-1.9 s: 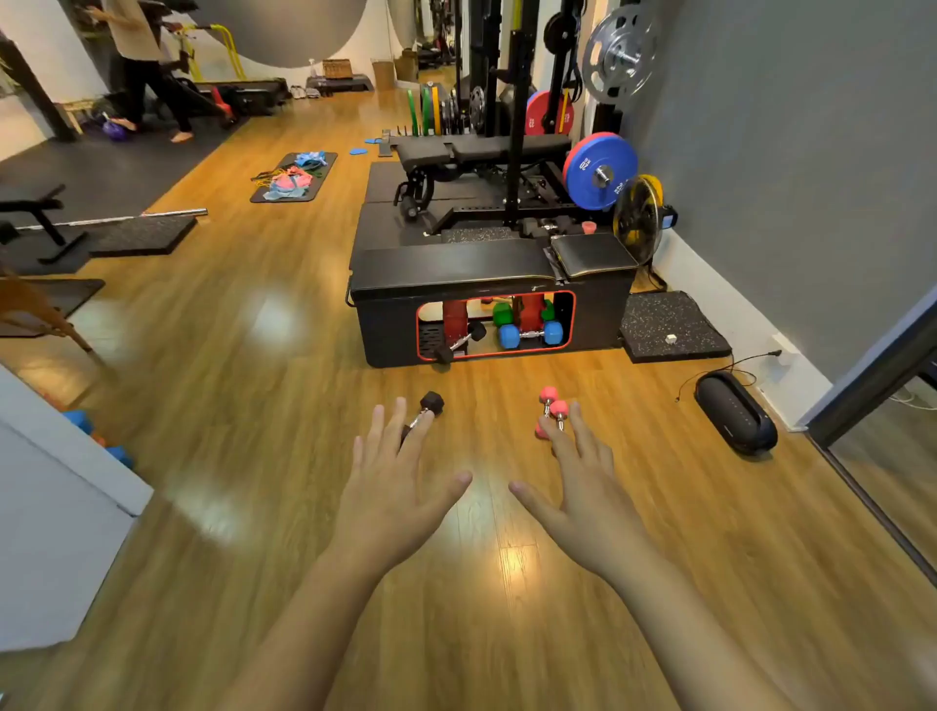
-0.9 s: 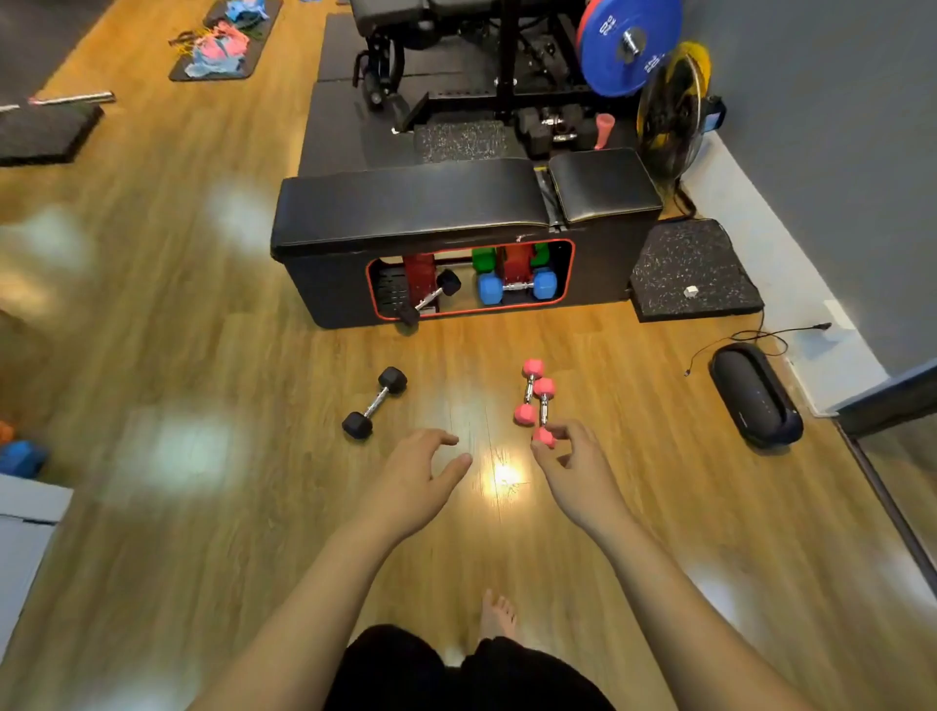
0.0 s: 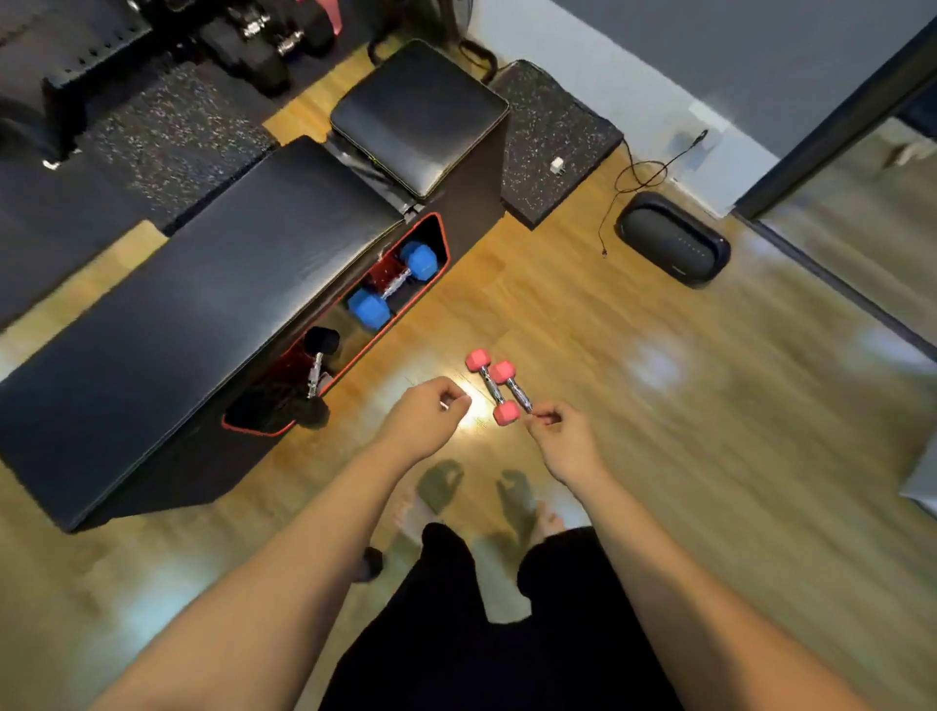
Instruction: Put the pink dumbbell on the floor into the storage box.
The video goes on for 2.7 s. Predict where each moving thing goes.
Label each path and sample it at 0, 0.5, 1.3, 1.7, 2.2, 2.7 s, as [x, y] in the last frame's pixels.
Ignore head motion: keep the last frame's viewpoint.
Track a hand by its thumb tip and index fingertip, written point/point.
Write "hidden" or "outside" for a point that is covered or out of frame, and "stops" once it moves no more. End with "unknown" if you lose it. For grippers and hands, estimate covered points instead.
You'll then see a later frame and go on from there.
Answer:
small coral-pink dumbbell: [492, 387] [492, 387] [487, 378] [442, 365] [436, 356] [395, 286]
left hand: [470, 399]/[467, 408] [470, 350]/[473, 356] [486, 373]/[491, 376] [439, 352]/[444, 352] [434, 370]/[441, 365] [404, 303]/[408, 300]
right hand: [525, 418]/[528, 414] [506, 383]/[504, 384] [491, 392]/[494, 392] [444, 369]/[440, 373] [436, 351]/[435, 361] [395, 273]/[398, 291]

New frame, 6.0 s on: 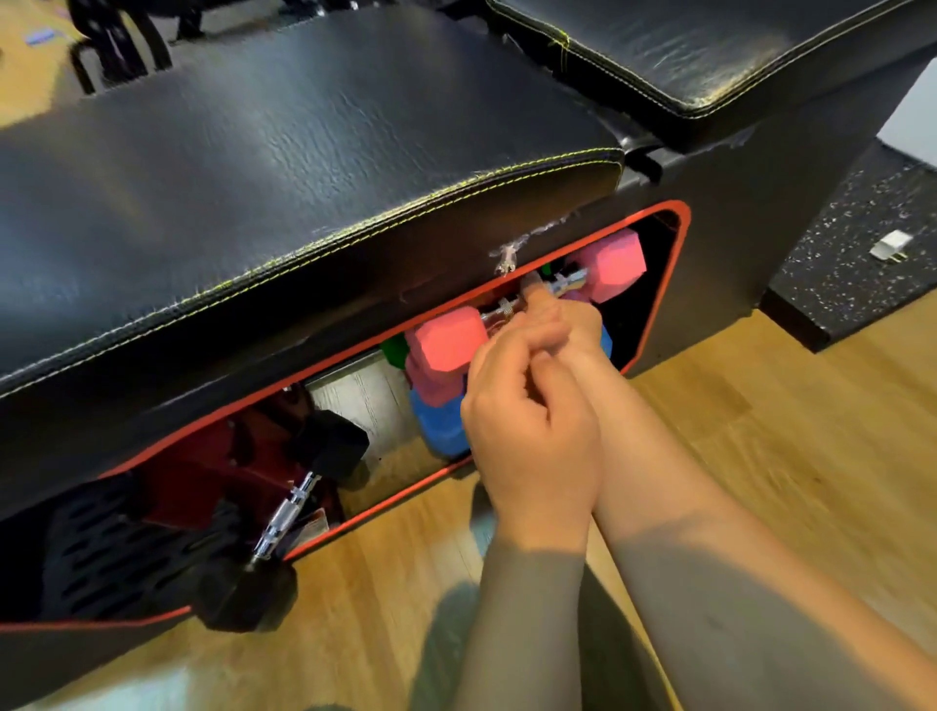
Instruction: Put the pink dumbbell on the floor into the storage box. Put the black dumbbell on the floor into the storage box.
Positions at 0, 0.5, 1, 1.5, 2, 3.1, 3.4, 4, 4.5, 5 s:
small coral-pink dumbbell: [530, 298] [506, 288] [513, 288] [495, 299] [327, 411] stops
black hex dumbbell: hidden hidden hidden hidden hidden outside outside [323, 689] [293, 687] [142, 548]
left hand: [528, 365]/[561, 338] [462, 330]/[407, 328] [481, 319]/[462, 369] [481, 324]/[452, 374] [448, 362]/[391, 388] outside outside outside outside [81, 600]/outside
right hand: [522, 292]/[527, 315] [542, 289]/[541, 279] [558, 291]/[594, 268] [564, 294]/[597, 259] [509, 369]/[563, 331] outside outside [366, 673]/[406, 583] [347, 665]/[387, 584] [217, 524]/[291, 421]

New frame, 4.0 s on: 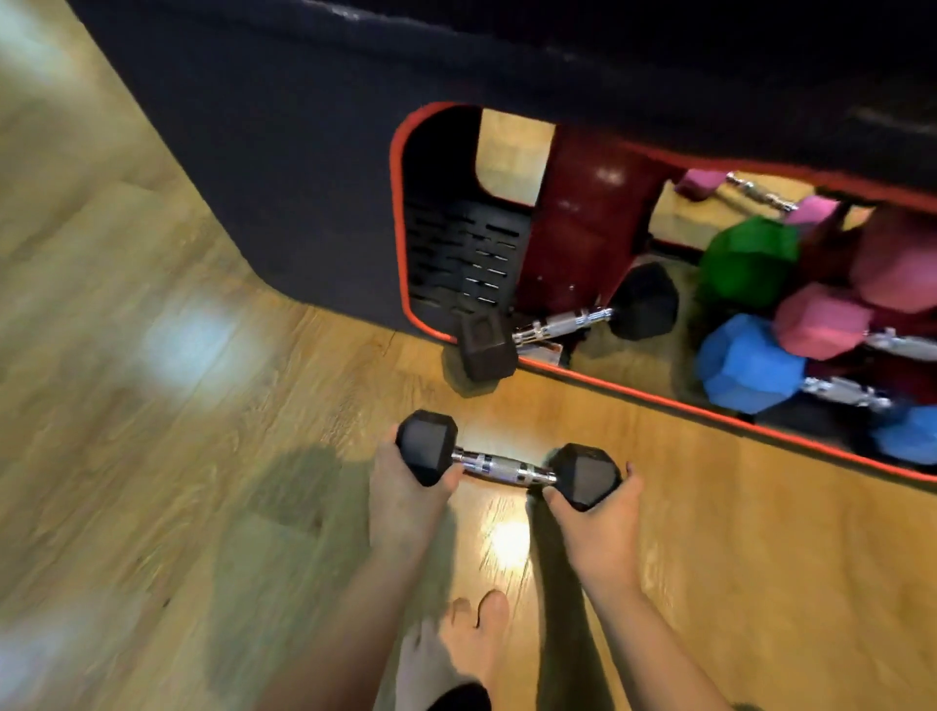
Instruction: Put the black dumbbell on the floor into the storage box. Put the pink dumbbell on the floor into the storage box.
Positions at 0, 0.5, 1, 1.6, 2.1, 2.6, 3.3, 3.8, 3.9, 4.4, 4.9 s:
black hex dumbbell: [505, 469] [520, 449] [591, 247] [593, 203] [593, 204] [594, 202] hidden hidden hidden hidden hidden
left hand: [459, 465]/[400, 422] [467, 458]/[416, 414] [522, 247]/[434, 181] [556, 205]/[453, 151] [548, 200]/[452, 144] [550, 201]/[452, 146] [592, 85]/[522, 101] unknown
right hand: [543, 490]/[615, 460] [567, 474]/[641, 447] [662, 278]/[787, 245] [629, 224]/[718, 244] [619, 229]/[695, 260] [623, 234]/[756, 228] [814, 107]/[860, 96] unknown

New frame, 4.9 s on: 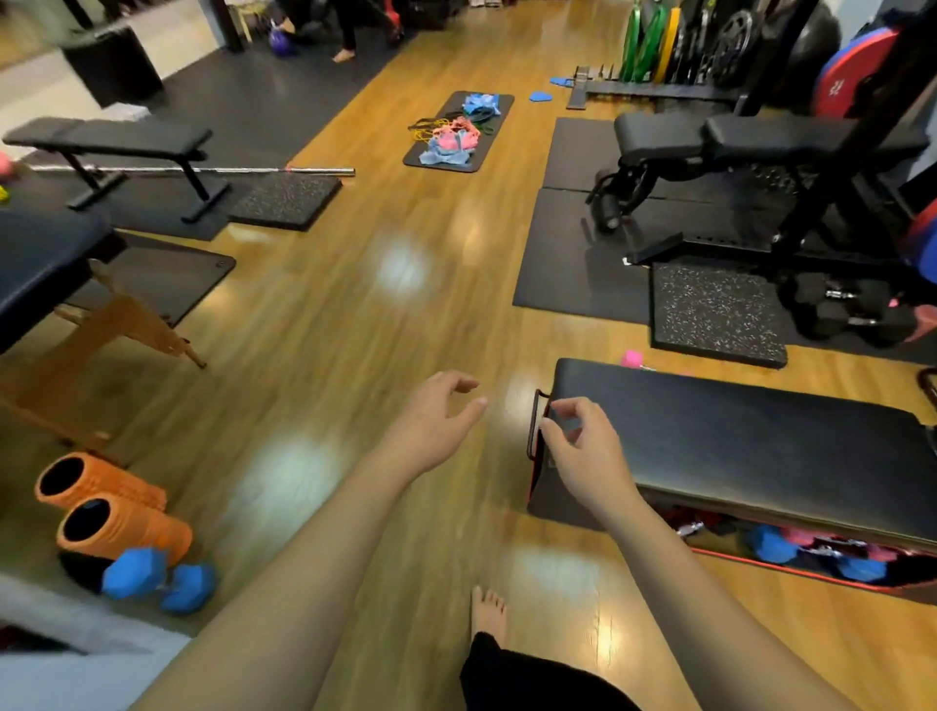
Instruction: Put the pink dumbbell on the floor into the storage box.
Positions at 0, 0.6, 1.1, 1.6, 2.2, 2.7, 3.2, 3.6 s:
left hand: [482, 401]/[477, 388] [488, 231]/[490, 228] [538, 172]/[543, 175] [622, 131]/[627, 132] [664, 133]/[669, 136] [686, 152]/[690, 155] [736, 212]/[736, 215] [739, 257]/[740, 258]
right hand: [546, 419]/[549, 409] [523, 255]/[530, 251] [552, 209]/[561, 212] [638, 168]/[644, 170] [657, 166]/[661, 172] [664, 174]/[669, 181] [735, 221]/[739, 224] [730, 257]/[736, 265]

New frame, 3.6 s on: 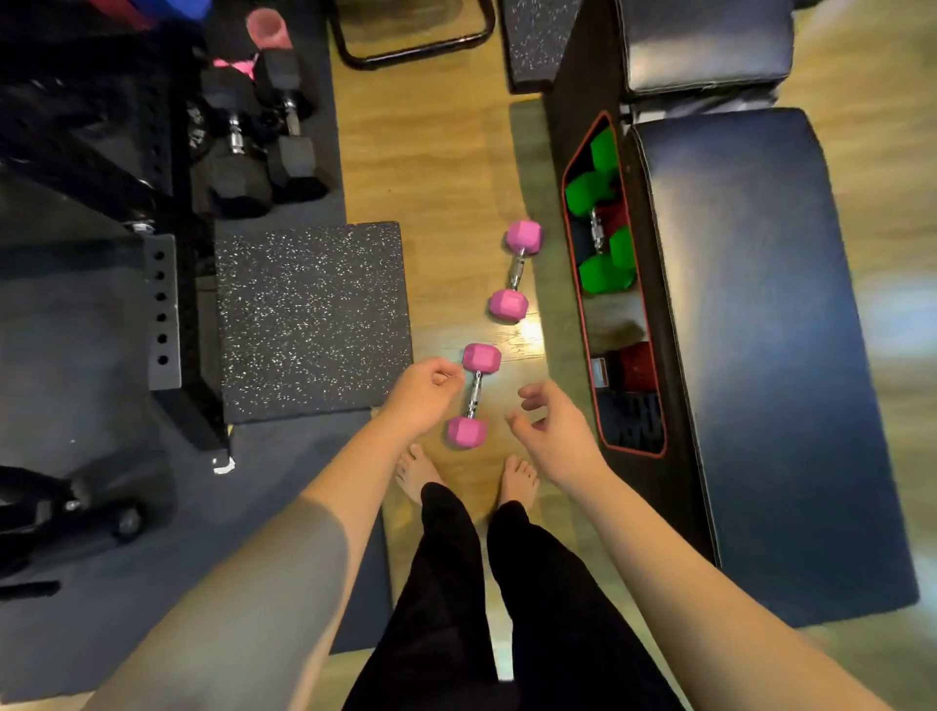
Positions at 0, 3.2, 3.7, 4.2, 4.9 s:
magenta-pink hex dumbbell: [474, 394] hidden hidden [619, 358] [619, 358]

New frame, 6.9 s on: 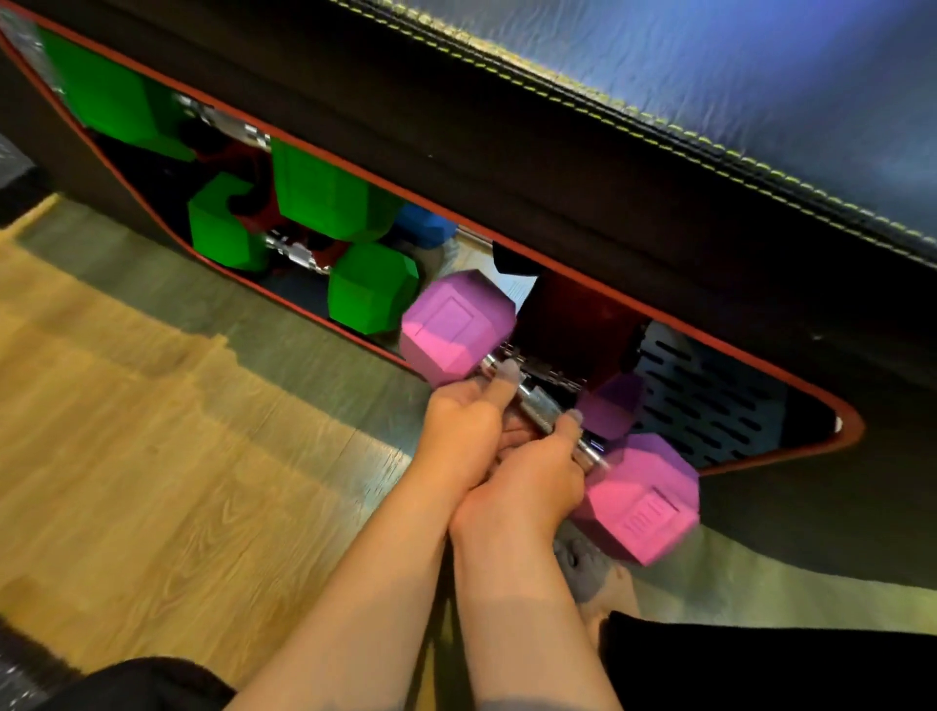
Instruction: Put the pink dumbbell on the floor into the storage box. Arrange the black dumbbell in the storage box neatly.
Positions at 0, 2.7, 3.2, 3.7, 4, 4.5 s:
magenta-pink hex dumbbell: [545, 410] [581, 318] stops
left hand: [518, 368]/[528, 392] [516, 365]/[454, 306] [508, 363]/[450, 321] [489, 390]/[454, 374] unknown

